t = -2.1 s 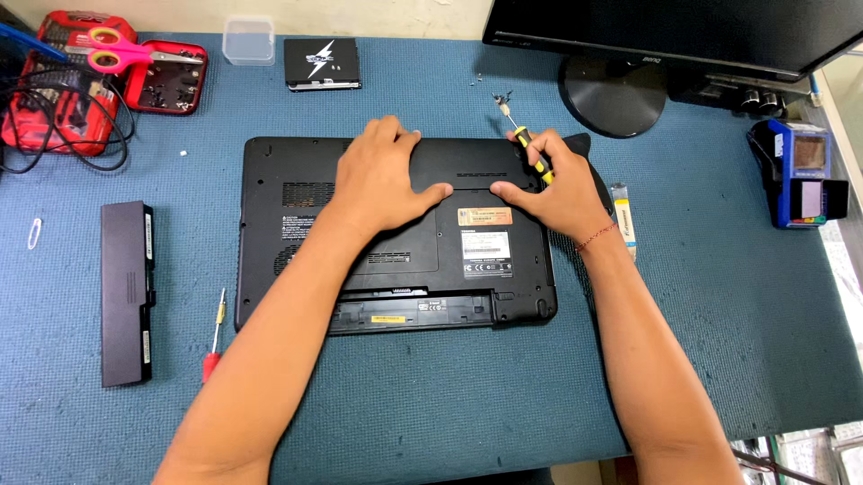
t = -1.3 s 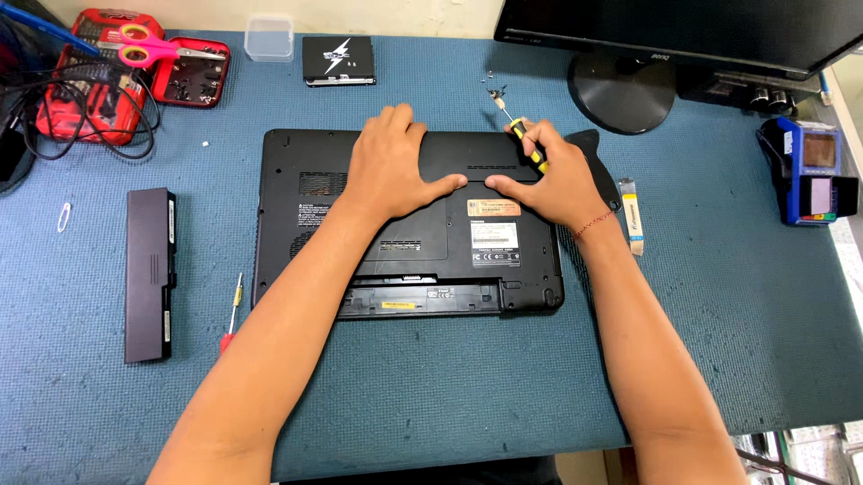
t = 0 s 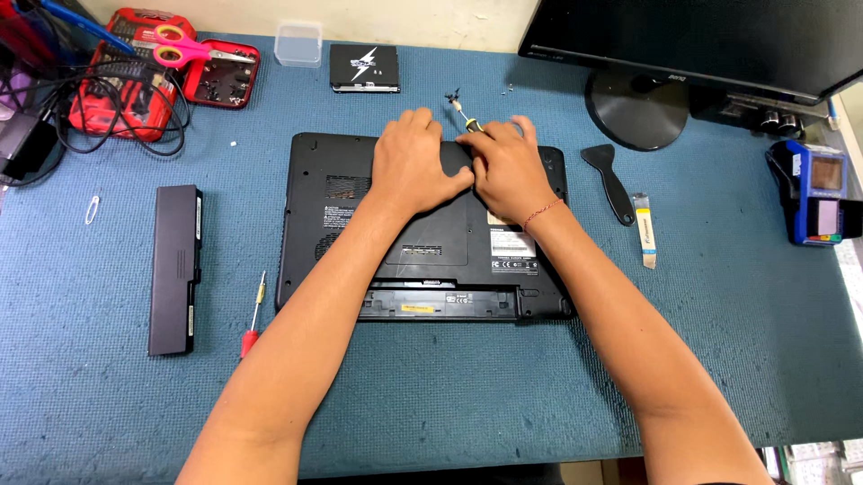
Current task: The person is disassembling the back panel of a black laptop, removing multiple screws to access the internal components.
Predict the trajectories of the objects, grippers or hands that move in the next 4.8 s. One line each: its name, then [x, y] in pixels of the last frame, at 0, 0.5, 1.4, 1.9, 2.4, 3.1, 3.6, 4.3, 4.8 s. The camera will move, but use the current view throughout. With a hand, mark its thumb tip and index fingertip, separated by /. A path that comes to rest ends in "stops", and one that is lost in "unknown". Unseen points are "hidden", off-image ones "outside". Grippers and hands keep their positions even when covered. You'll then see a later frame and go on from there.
yellow and black screwdriver: [472, 125] [532, 120] [555, 113] [558, 110] [549, 122] [564, 125] [609, 125] [629, 107] [603, 114]
left hand: [465, 171]/[436, 151] [458, 160]/[443, 143] [479, 192]/[445, 139] [483, 189]/[446, 144] [478, 182]/[444, 137] [463, 184]/[443, 139] [412, 244]/[446, 144] [520, 235]/[522, 156] [541, 229]/[527, 165]
right hand: [477, 154]/[460, 143] [499, 161]/[508, 134] [509, 189]/[530, 136] [516, 186]/[534, 137] [510, 190]/[525, 143] [525, 187]/[534, 135] [589, 164]/[584, 114] [612, 112]/[610, 111] [587, 120]/[585, 122]

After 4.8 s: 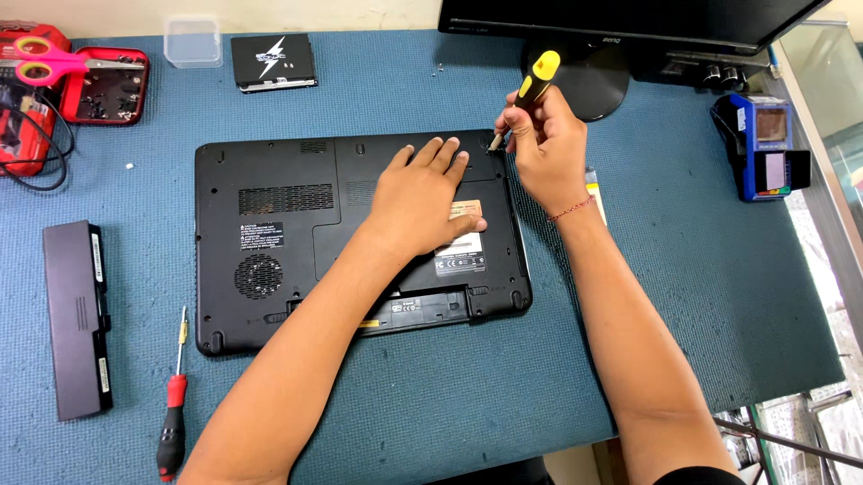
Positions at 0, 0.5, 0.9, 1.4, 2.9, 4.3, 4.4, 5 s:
yellow and black screwdriver: [526, 94] [528, 96] [531, 102] [531, 99] [530, 90] [632, 45] [645, 40] [656, 44]
small black screw: hidden hidden hidden hidden hidden [514, 61] [521, 60] [534, 69]
left hand: [485, 222]/[463, 154] [498, 132]/[502, 110] [570, 98]/[550, 89] [570, 103]/[567, 15] [547, 85]/[547, 39] [503, 61]/[516, 72] [507, 66]/[521, 65] [522, 80]/[527, 82]
right hand: [510, 104]/[510, 105] [512, 113]/[515, 108] [506, 131]/[523, 114] [512, 130]/[504, 106] [509, 125]/[510, 96] [634, 38]/[629, 17] [654, 36]/[649, 12] [643, 38]/[652, 21]

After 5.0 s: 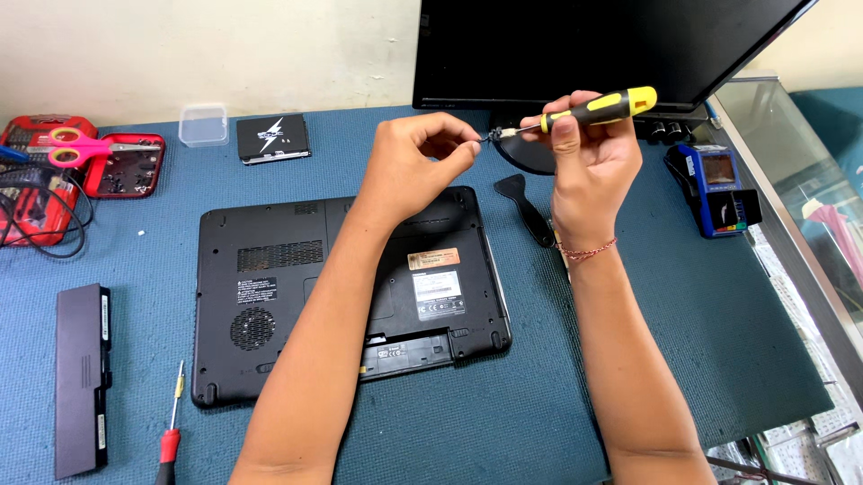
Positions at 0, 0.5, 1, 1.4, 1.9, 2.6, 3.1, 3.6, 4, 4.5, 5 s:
yellow and black screwdriver: [573, 117] [641, 132] [557, 304] [548, 312] [548, 324] [567, 337] [547, 319] [550, 323] [540, 329] [536, 328] [583, 258]
left hand: [474, 147]/[478, 149] [487, 189]/[497, 144] [472, 313]/[478, 262] [489, 308]/[493, 268] [594, 368]/[589, 334] [568, 353]/[580, 343] [572, 346]/[601, 290] [573, 354]/[602, 295] [521, 310]/[580, 331] [563, 334]/[572, 317] [505, 279]/[533, 270]
right hand: [560, 114]/[569, 100] [634, 143]/[637, 116] [538, 319]/[549, 291] [530, 325]/[544, 298] [508, 326]/[543, 308] [520, 327]/[538, 308] [515, 336]/[535, 320] [518, 342]/[550, 322] [523, 341]/[534, 319] [521, 338]/[534, 327] [564, 263]/[583, 236]

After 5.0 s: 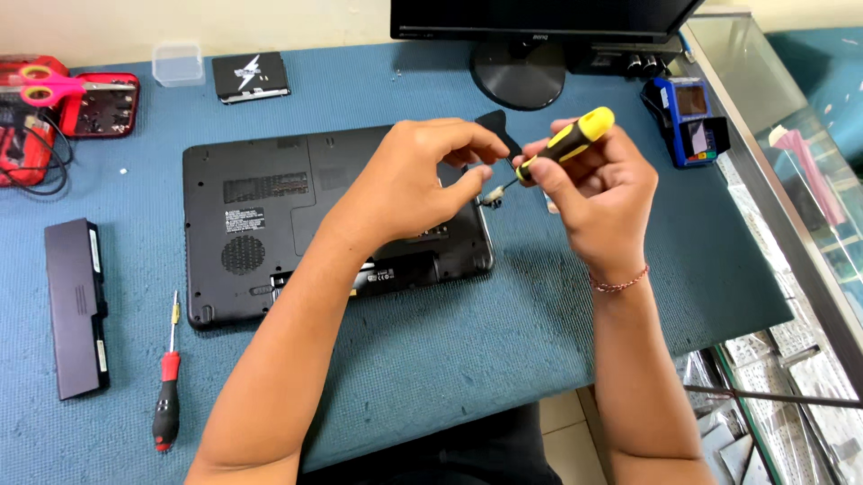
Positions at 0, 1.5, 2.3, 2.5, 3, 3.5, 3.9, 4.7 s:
yellow and black screwdriver: [553, 152] [566, 121] [556, 127] [556, 130] [507, 142] [187, 251] [153, 272] [126, 292]
left hand: [481, 172]/[506, 162] [461, 138]/[458, 134] [465, 152]/[467, 142] [466, 153]/[469, 138] [326, 157]/[314, 84] [195, 235]/[184, 213] [199, 261]/[185, 220] [86, 325]/[50, 295]
right hand: [536, 158]/[553, 132] [582, 112]/[590, 105] [552, 124]/[577, 105] [550, 132]/[575, 111] [507, 139]/[521, 129] [177, 277]/[184, 217] [148, 299]/[145, 244] [159, 336]/[143, 241]

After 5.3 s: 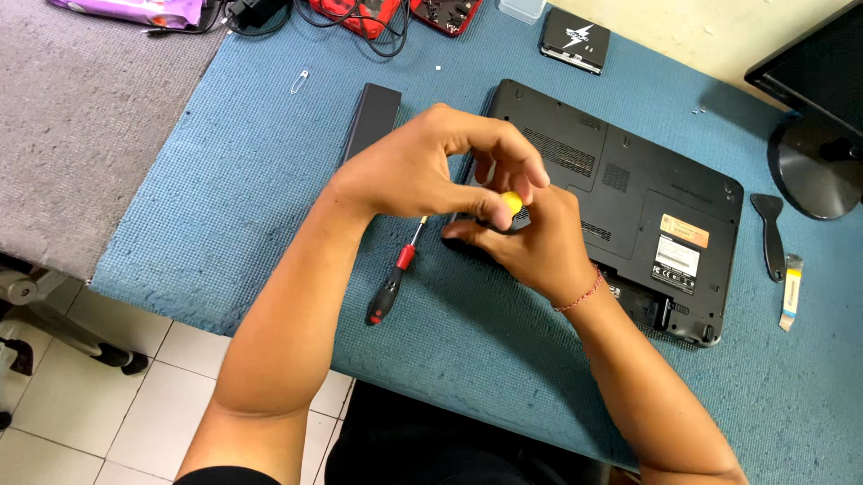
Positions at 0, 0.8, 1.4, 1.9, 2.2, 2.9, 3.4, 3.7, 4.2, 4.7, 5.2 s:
yellow and black screwdriver: [504, 206] [500, 211] [503, 204] [497, 200] [495, 199] [514, 181] [658, 133] [674, 135] [693, 143] [684, 149] [590, 225]
left hand: [519, 221]/[538, 191] [511, 242]/[555, 158] [522, 186]/[556, 174] [519, 183]/[559, 141] [521, 183]/[551, 162] [512, 135]/[527, 123] [550, 157]/[540, 151] [536, 126]/[542, 124] [539, 140]/[543, 135] [540, 145]/[542, 137] [529, 161]/[548, 133]
right hand: [448, 232]/[480, 219] [458, 236]/[504, 217] [479, 221]/[481, 196] [470, 223]/[476, 211] [460, 237]/[479, 148] [496, 206]/[500, 178] [636, 140]/[648, 127] [651, 136]/[671, 123] [672, 149]/[695, 131] [663, 153]/[682, 140] [560, 235]/[583, 209]

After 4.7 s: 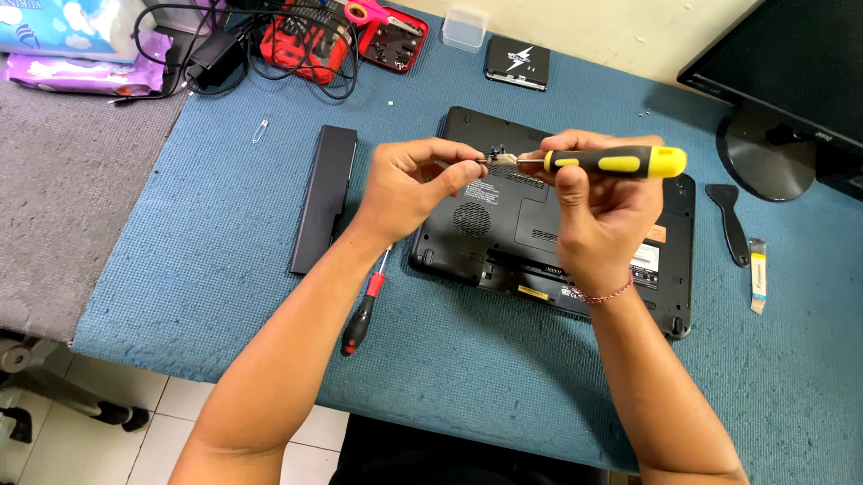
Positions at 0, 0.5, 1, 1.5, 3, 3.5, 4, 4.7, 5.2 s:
yellow and black screwdriver: [591, 162] [532, 237] [513, 253] [508, 263] [511, 255] [508, 254] [507, 254] [499, 249] [508, 253]
left hand: [477, 168]/[479, 160] [473, 183]/[485, 156] [482, 170]/[492, 153] [529, 287]/[527, 247] [526, 297]/[557, 216] [530, 282]/[558, 207] [527, 251]/[559, 210] [523, 280]/[549, 201] [527, 272]/[555, 204]
right hand: [569, 169]/[591, 153] [507, 249]/[524, 223] [497, 267]/[503, 242] [486, 278]/[510, 257] [486, 274]/[505, 257] [480, 273]/[501, 260] [470, 267]/[495, 258] [467, 269]/[499, 249] [474, 270]/[498, 247]

